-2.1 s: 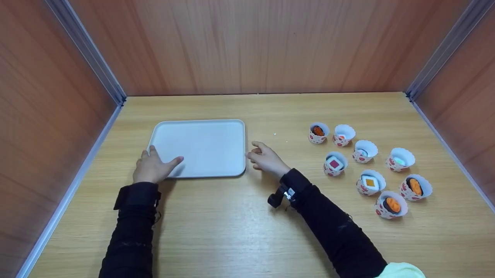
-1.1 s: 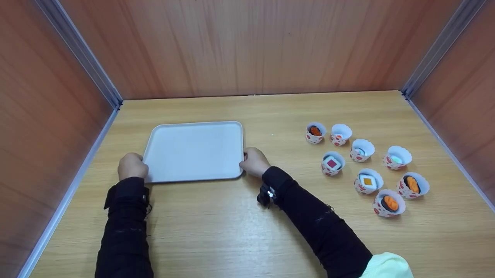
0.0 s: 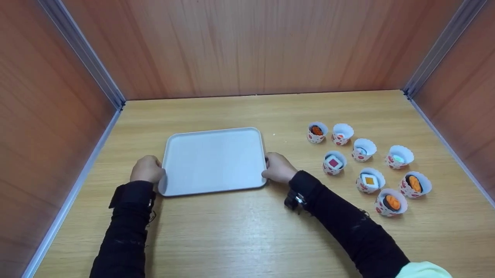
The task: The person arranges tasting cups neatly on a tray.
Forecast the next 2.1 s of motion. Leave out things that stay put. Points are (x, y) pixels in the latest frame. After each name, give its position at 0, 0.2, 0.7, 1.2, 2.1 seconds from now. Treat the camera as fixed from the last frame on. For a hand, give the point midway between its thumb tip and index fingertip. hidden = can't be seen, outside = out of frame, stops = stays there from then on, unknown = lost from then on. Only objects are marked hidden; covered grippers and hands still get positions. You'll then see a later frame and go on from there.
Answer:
white rectangular tray: (213, 161) (220, 164) (239, 172) (253, 180) (275, 194)
left hand: (156, 174) (161, 175) (179, 179) (195, 180) (217, 178)
right hand: (261, 172) (268, 176) (287, 182) (303, 187) (328, 201)

